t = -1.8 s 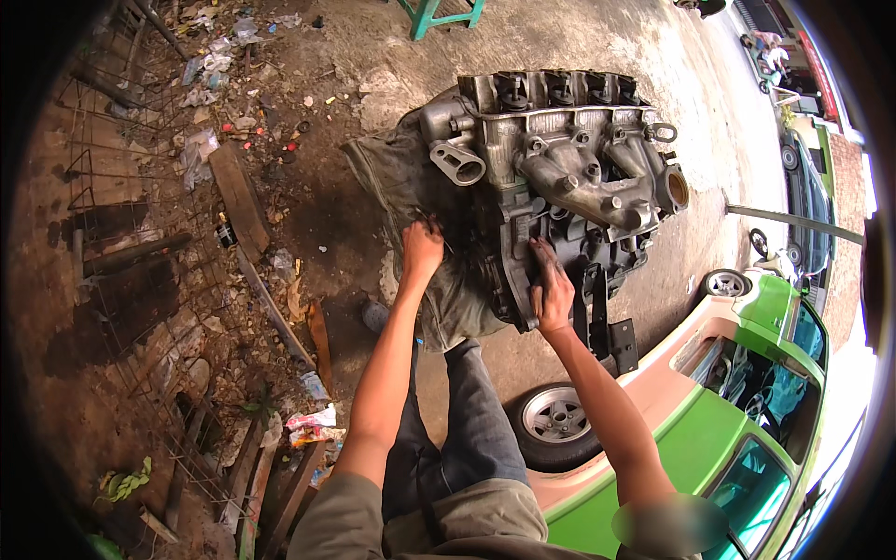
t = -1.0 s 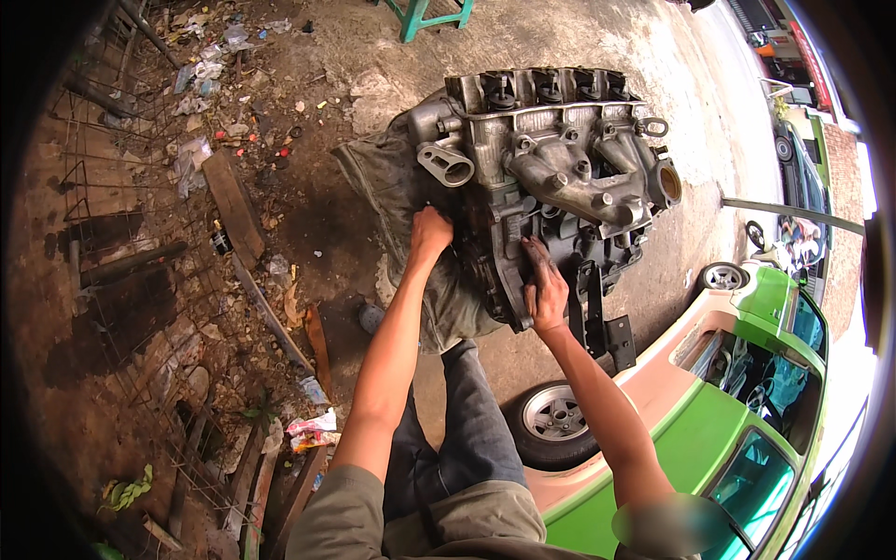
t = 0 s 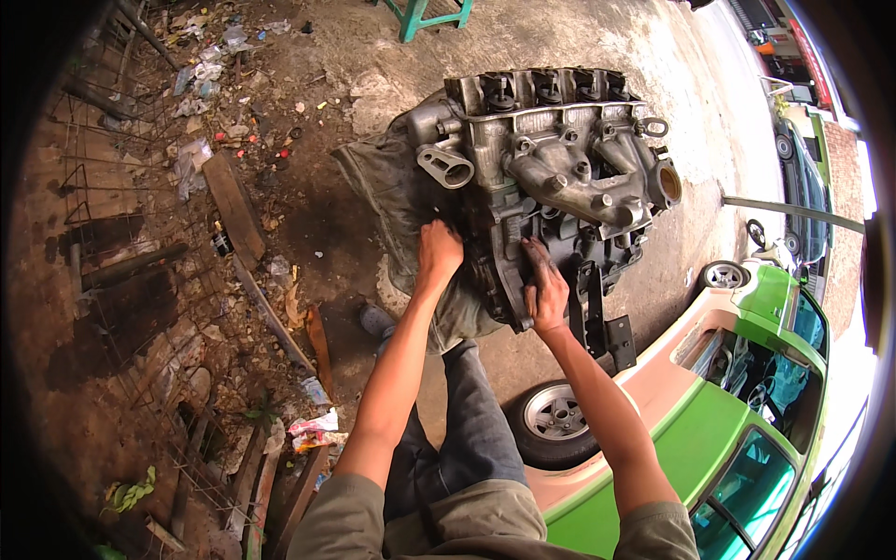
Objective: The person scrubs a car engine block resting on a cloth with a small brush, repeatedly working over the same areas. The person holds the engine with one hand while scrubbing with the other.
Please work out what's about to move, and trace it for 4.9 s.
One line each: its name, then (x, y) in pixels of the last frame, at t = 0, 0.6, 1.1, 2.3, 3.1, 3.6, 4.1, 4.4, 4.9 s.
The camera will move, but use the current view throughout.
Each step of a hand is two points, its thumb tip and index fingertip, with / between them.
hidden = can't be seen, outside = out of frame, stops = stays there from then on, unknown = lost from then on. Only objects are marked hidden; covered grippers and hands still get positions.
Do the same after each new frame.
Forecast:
small steel combination wrench: (451, 234) (457, 279) (407, 262) (449, 264) (439, 275) (426, 255) (427, 249) (428, 262) (417, 267)
left hand: (453, 232)/(451, 233) (457, 309)/(455, 295) (406, 256)/(409, 255) (456, 264)/(464, 262) (443, 290)/(440, 277) (429, 257)/(427, 247) (431, 257)/(425, 245) (434, 266)/(429, 256) (416, 263)/(421, 263)

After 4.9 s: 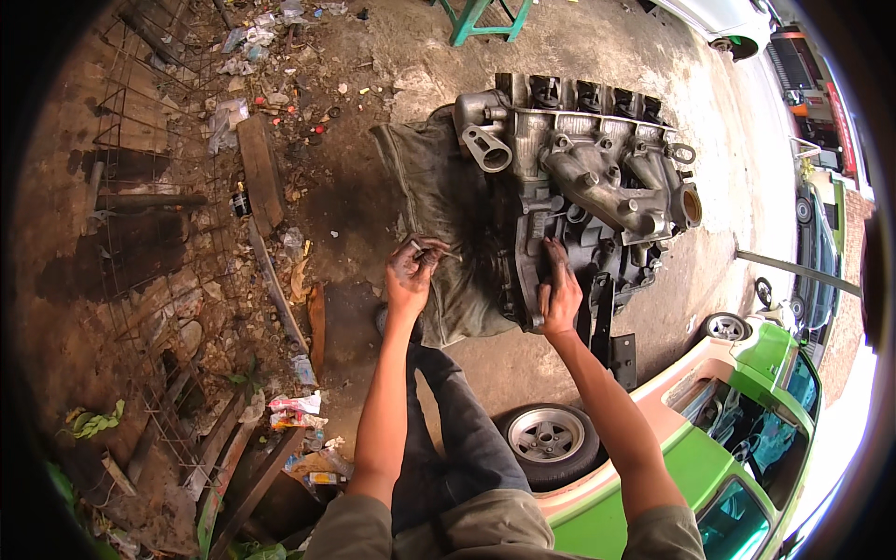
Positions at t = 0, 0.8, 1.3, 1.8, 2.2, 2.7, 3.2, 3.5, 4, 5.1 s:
small steel combination wrench: (437, 251) (452, 225) (462, 223) (468, 242) (469, 271) (432, 256) (451, 225) (452, 222) (460, 221) (463, 228)
left hand: (436, 245)/(441, 247) (457, 221)/(454, 227) (467, 219)/(461, 226) (469, 239)/(464, 231) (464, 286)/(461, 283) (423, 252)/(429, 254) (452, 218)/(447, 224) (455, 215)/(451, 222) (463, 221)/(454, 217) (467, 221)/(465, 223)

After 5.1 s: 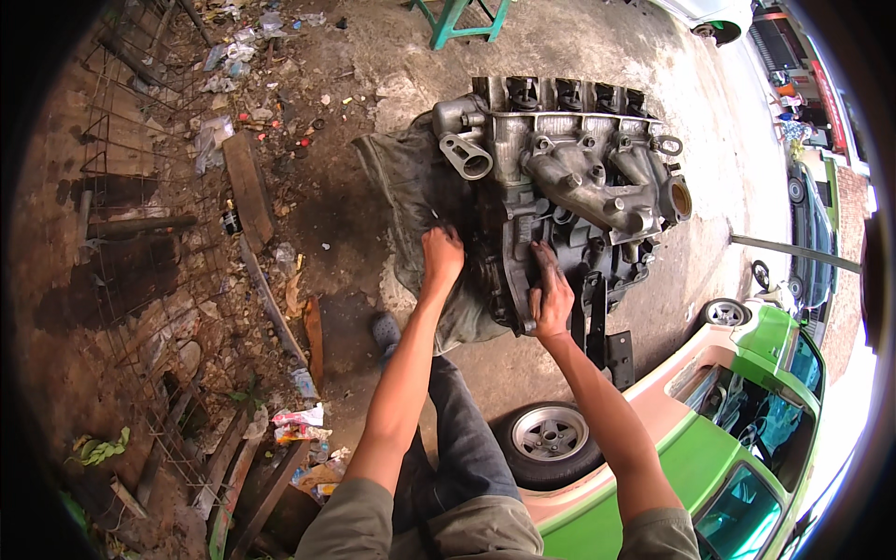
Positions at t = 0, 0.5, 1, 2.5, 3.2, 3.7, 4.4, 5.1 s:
small steel combination wrench: (451, 235) (459, 278) (413, 257) (447, 235) (445, 234) (448, 225) (440, 264) (446, 225)
left hand: (455, 228)/(453, 229) (453, 304)/(454, 290) (412, 252)/(414, 252) (443, 226)/(448, 232) (443, 224)/(449, 232) (453, 224)/(452, 228) (430, 258)/(436, 260) (450, 219)/(447, 227)

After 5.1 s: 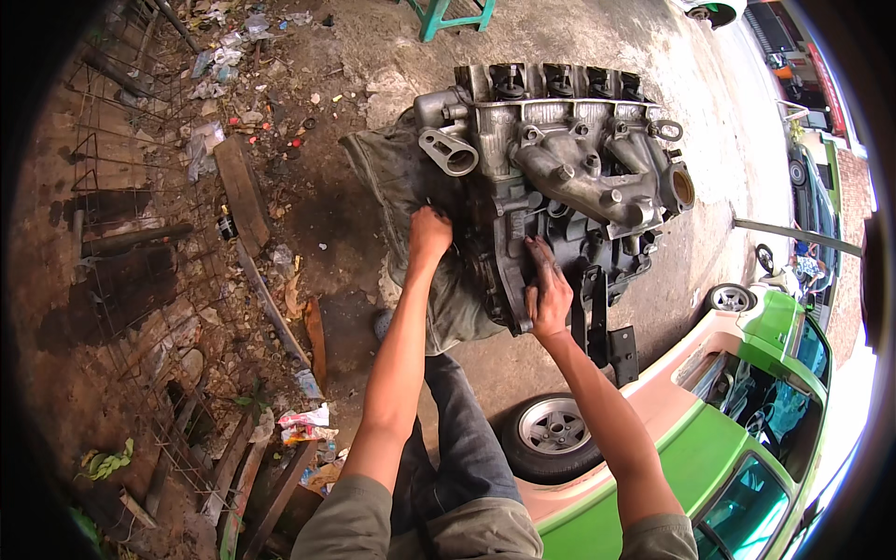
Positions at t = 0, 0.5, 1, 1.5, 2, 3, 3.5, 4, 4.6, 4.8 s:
small steel combination wrench: (440, 221) (438, 222) (437, 223) (437, 243) (442, 279) (439, 226) (450, 283) (438, 250) (443, 228) (444, 228)
left hand: (444, 215)/(441, 222) (444, 220)/(437, 222) (437, 215)/(436, 223) (442, 241)/(440, 240) (437, 279)/(439, 276) (441, 224)/(440, 227) (448, 291)/(449, 284) (429, 229)/(436, 252) (439, 236)/(447, 234) (439, 236)/(444, 229)

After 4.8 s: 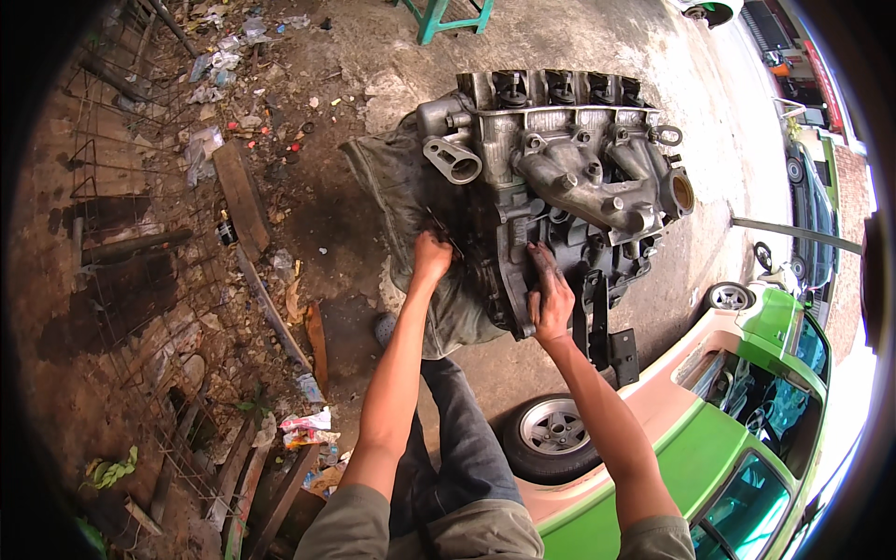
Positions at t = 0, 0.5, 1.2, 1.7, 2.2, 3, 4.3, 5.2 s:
small steel combination wrench: (445, 232) (452, 276) (448, 234) (453, 231) (459, 282) (452, 268) (423, 243) (412, 244)
left hand: (440, 241)/(445, 234) (446, 291)/(450, 274) (448, 228)/(447, 231) (452, 221)/(448, 226) (458, 291)/(462, 277) (455, 270)/(460, 262) (424, 247)/(422, 236) (405, 230)/(418, 239)

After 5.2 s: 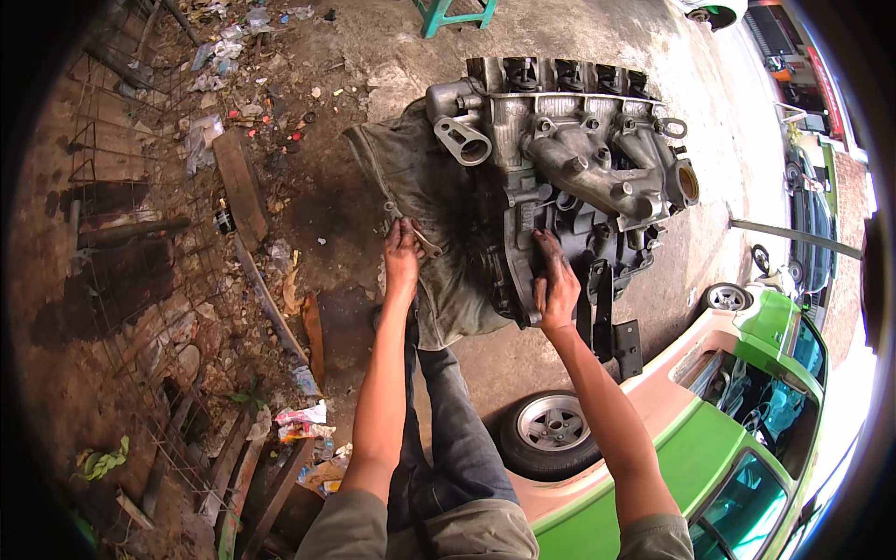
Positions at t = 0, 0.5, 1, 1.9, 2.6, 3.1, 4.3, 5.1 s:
small steel combination wrench: (414, 231) (442, 219) (443, 219) (450, 213) (455, 216) (465, 236) (460, 275) (413, 235)
left hand: (408, 217)/(420, 227) (449, 221)/(451, 214) (439, 208)/(450, 218) (451, 212)/(449, 206) (457, 233)/(459, 214) (460, 247)/(460, 230) (453, 301)/(459, 288) (414, 228)/(419, 232)

